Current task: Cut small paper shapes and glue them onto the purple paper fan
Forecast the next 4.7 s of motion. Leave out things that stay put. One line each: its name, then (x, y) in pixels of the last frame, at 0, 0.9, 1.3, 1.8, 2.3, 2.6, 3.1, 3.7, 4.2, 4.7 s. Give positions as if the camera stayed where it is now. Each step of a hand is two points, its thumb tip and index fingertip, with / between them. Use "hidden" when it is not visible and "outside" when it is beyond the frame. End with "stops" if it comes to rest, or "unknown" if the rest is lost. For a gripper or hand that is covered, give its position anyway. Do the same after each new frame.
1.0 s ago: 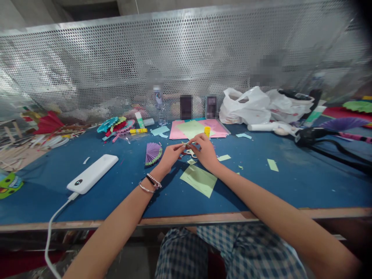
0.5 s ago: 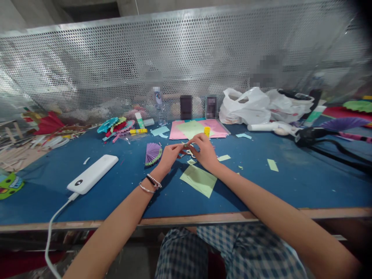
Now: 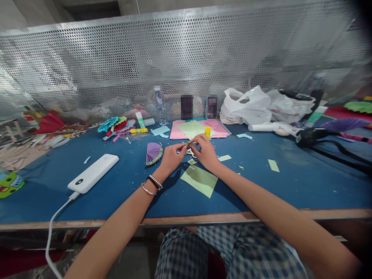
left hand: (187, 147)/(190, 146) (186, 143)/(190, 144) (187, 144)/(191, 144) (185, 143)/(188, 143) (188, 146)/(191, 144) (188, 145)/(191, 144) (183, 142)/(188, 144) (174, 140)/(179, 141) (188, 149)/(191, 147) (187, 147)/(186, 147)
right hand: (192, 146)/(189, 144) (194, 145)/(189, 142) (194, 144)/(189, 142) (191, 146)/(186, 142) (190, 143)/(190, 143) (191, 143)/(191, 143) (192, 147)/(189, 145) (190, 161)/(191, 157) (189, 147)/(190, 149) (194, 141)/(193, 143)

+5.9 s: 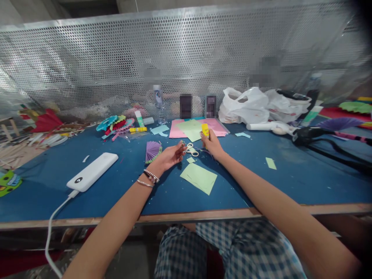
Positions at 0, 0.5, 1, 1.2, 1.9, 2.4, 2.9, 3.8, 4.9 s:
yellow glue stick: (205, 131) (211, 129) (206, 134) (203, 134) (194, 141) (194, 141) (196, 138) (196, 140) (200, 136)
left hand: (182, 143)/(186, 146) (183, 143)/(184, 144) (183, 142)/(184, 146) (184, 142)/(185, 147) (182, 144)/(188, 146) (183, 150)/(189, 145) (182, 151)/(189, 143) (183, 143)/(186, 144) (182, 141)/(184, 141)
right hand: (201, 134)/(202, 134) (207, 130)/(206, 128) (206, 130)/(201, 136) (202, 131)/(197, 137) (190, 144)/(189, 140) (190, 144)/(188, 140) (191, 141)/(190, 137) (190, 143)/(188, 139) (193, 139)/(191, 137)

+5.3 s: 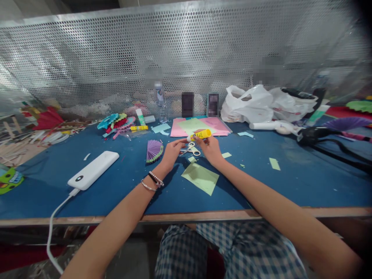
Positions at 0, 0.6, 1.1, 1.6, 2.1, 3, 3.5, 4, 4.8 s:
yellow glue stick: (202, 136) (201, 136) (202, 135) (201, 135) (201, 136) (220, 129) (212, 134) stops
small green paper piece: (188, 139) (188, 140) (189, 139) (188, 138) (187, 140) (181, 137) (183, 138) (189, 142) (190, 145)
left hand: (184, 145)/(189, 140) (184, 144)/(188, 139) (185, 145)/(190, 140) (184, 144)/(189, 139) (184, 143)/(189, 138) (179, 142)/(181, 136) (181, 142)/(184, 139) (185, 148)/(186, 143) (188, 148)/(189, 145)
right hand: (195, 137)/(195, 134) (195, 138)/(194, 135) (196, 136)/(195, 133) (196, 137)/(195, 134) (195, 137)/(193, 135) (216, 126)/(218, 132) (207, 133)/(212, 131) (191, 146)/(190, 141) (193, 145)/(192, 144)

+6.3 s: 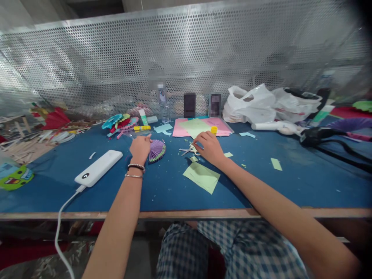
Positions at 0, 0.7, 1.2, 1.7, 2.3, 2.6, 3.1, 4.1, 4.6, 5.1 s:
purple pleated paper fan: (156, 150) (162, 149) (174, 153) (176, 154) (176, 155) (176, 156) (175, 156) (178, 147) (187, 140) (187, 142)
left hand: (151, 135)/(151, 142) (162, 141)/(162, 141) (179, 142)/(181, 143) (182, 144)/(184, 146) (183, 143)/(181, 151) (184, 143)/(179, 152) (184, 144)/(181, 152) (177, 138)/(179, 139) (185, 137)/(187, 138) (192, 145)/(187, 147)
right hand: (196, 144)/(195, 144) (196, 143)/(195, 144) (194, 146)/(191, 146) (192, 148)/(190, 149) (192, 149)/(190, 149) (193, 149)/(192, 148) (191, 148)/(192, 145) (181, 158)/(180, 141) (190, 143)/(192, 131) (191, 145)/(189, 142)

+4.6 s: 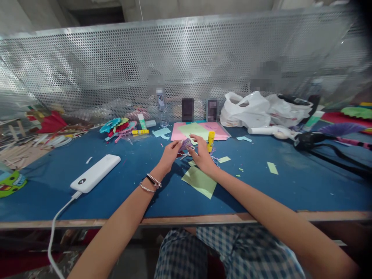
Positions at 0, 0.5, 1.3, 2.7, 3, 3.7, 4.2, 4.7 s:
purple pleated paper fan: (185, 145) (185, 147) (160, 145) (164, 147) stops
small green paper piece: (192, 164) (192, 164) (192, 164) (188, 146) (187, 144) (188, 144) stops
left hand: (183, 142)/(185, 143) (190, 150)/(186, 151) (167, 140)/(167, 144) (188, 143)/(193, 153) (187, 143)/(191, 147) (187, 144)/(191, 148) (188, 145)/(193, 147) (192, 146)/(194, 146)
right hand: (189, 148)/(190, 136) (189, 150)/(187, 146) (200, 150)/(193, 147) (191, 149)/(186, 149) (191, 148)/(186, 147) (191, 148)/(189, 147) (192, 144)/(192, 145) (192, 143)/(191, 144)

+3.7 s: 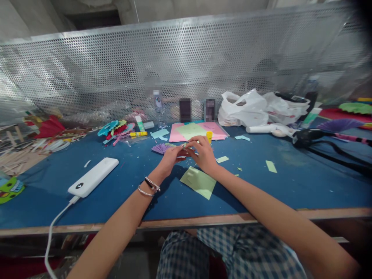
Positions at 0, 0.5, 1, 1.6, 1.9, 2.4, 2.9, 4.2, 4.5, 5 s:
right hand: (188, 149)/(186, 148) (189, 145)/(189, 146) (189, 144)/(189, 145) (187, 147)/(188, 148) (185, 149)/(189, 153) (184, 152)/(186, 150) (184, 150)/(190, 152) (187, 149)/(190, 155) stops

